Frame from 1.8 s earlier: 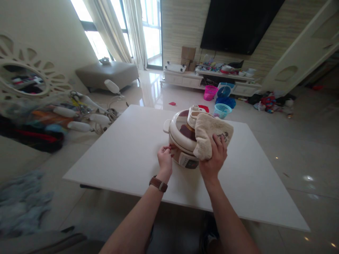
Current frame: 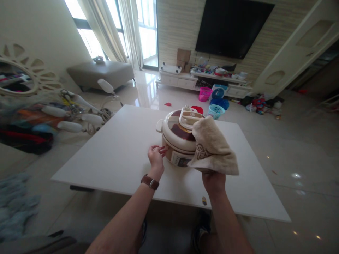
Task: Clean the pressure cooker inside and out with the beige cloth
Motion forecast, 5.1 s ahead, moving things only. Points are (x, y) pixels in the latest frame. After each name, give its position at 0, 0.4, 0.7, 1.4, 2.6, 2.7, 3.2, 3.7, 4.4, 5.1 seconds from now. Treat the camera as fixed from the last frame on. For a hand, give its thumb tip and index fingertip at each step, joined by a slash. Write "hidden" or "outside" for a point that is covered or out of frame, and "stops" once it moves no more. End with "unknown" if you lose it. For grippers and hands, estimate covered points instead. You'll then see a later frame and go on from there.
beige patterned cloth: (213, 147) (209, 156) (192, 159) (166, 135) (165, 128) (164, 127) (187, 132) (157, 132) (161, 146) (157, 139)
left hand: (161, 150)/(158, 147) (175, 154)/(184, 160) (181, 158)/(186, 158) (174, 148)/(168, 136) (171, 134)/(166, 125) (173, 132)/(168, 123) (198, 149)/(202, 134) (164, 138)/(162, 133) (167, 148)/(164, 143) (160, 139)/(161, 137)
right hand: (217, 158)/(207, 147) (231, 159)/(210, 148) (211, 160)/(196, 158) (202, 157)/(205, 151) (205, 159)/(205, 151) (206, 159)/(206, 152) (215, 161)/(213, 156) (212, 159)/(210, 154) (206, 157)/(205, 152) (204, 156)/(206, 150)

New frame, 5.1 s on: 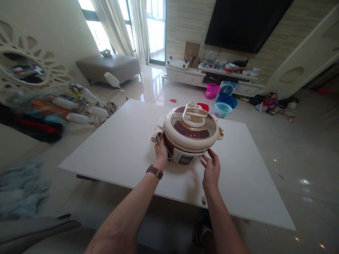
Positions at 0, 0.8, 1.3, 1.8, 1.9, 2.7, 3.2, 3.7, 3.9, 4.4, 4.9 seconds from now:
beige patterned cloth: (158, 135) (165, 145) (161, 139) (170, 145) (171, 140) (160, 135) (168, 151) (159, 133) (161, 135) (159, 136) (178, 134)
left hand: (162, 136)/(163, 133) (172, 149)/(167, 142) (169, 142)/(166, 137) (176, 151)/(172, 141) (179, 151)/(176, 139) (166, 138)/(164, 133) (176, 156)/(172, 148) (164, 136)/(164, 132) (167, 139)/(165, 134) (163, 138)/(164, 134) (189, 148)/(191, 135)

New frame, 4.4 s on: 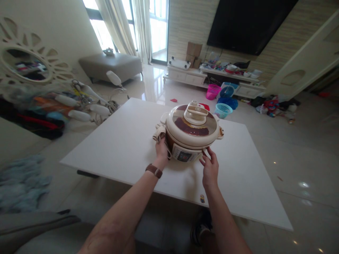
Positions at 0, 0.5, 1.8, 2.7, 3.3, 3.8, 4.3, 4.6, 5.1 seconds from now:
beige patterned cloth: (159, 134) (179, 131) (174, 131) (161, 135) (169, 152) (181, 160) (170, 149) (164, 142) (177, 140)
left hand: (164, 136)/(165, 133) (189, 145)/(191, 133) (180, 148)/(178, 133) (165, 137)/(165, 134) (178, 159)/(176, 153) (189, 168)/(190, 165) unknown
right hand: (204, 155)/(207, 147) (205, 155)/(207, 148) (211, 154)/(211, 149) (218, 154)/(217, 149) (218, 153)/(217, 148) (218, 154)/(217, 148) stops

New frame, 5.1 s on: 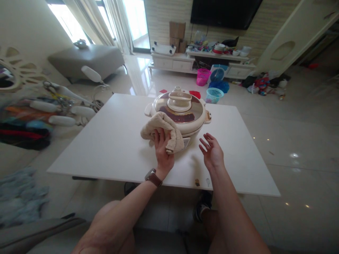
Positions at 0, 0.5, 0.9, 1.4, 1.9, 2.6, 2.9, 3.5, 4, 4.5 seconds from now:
beige patterned cloth: (163, 131) (185, 141) (173, 149) (182, 163) (182, 155) (242, 134) (220, 135) (190, 120) (191, 118) (204, 135)
left hand: (174, 146)/(170, 131) (187, 159)/(197, 149) (171, 165)/(185, 158) (176, 161)/(180, 155) (171, 142)/(178, 145) (173, 143)/(185, 148) (166, 143)/(174, 152) (141, 130)/(147, 132) (134, 131)/(138, 132) (140, 133)/(143, 132)
right hand: (208, 140)/(208, 134) (215, 139)/(214, 134) (218, 140)/(216, 135) (216, 140)/(213, 136) (200, 145)/(191, 148) (245, 143)/(247, 133) (213, 137)/(218, 134) (185, 135)/(182, 121) (189, 133)/(187, 119) (194, 140)/(201, 136)

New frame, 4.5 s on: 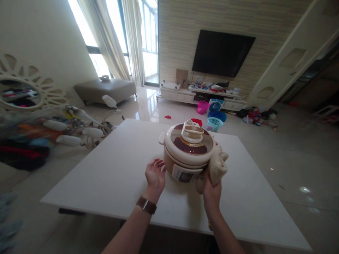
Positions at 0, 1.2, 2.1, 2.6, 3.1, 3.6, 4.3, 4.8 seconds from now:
beige patterned cloth: (216, 167) (207, 178) (198, 187) (191, 191) (195, 188) (203, 179) (212, 171) (214, 170)
left hand: (154, 162)/(157, 161) (169, 164)/(167, 157) (167, 164)/(167, 157) (166, 164)/(167, 156) (165, 164)/(166, 157) (166, 163)/(166, 157) (170, 164)/(168, 157) (170, 164)/(168, 156)
right hand: (207, 172)/(212, 167) (204, 175)/(203, 173) (199, 182)/(198, 179) (196, 186)/(194, 183) (200, 184)/(199, 181) (203, 179)/(203, 176) (205, 174)/(206, 171) (205, 173)/(207, 169)

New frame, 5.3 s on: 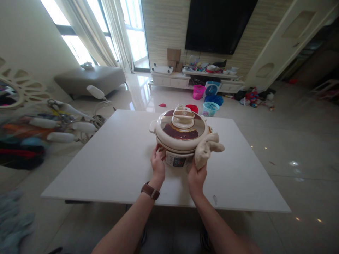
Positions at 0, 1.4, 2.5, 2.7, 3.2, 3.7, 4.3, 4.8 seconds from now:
beige patterned cloth: (206, 150) (201, 157) (190, 170) (199, 165) (184, 169) (175, 171) (166, 175) (210, 155)
left hand: (162, 151)/(160, 143) (163, 152)/(160, 143) (158, 151)/(159, 147) (158, 152)/(160, 147) (153, 148)/(155, 147) (149, 148)/(150, 147) (147, 149)/(147, 148) (153, 150)/(154, 149)
right hand: (194, 157)/(199, 151) (194, 159)/(198, 156) (196, 166)/(195, 161) (200, 165)/(202, 160) (180, 171)/(183, 166) (171, 172)/(173, 167) (167, 172)/(169, 167) (201, 162)/(205, 155)

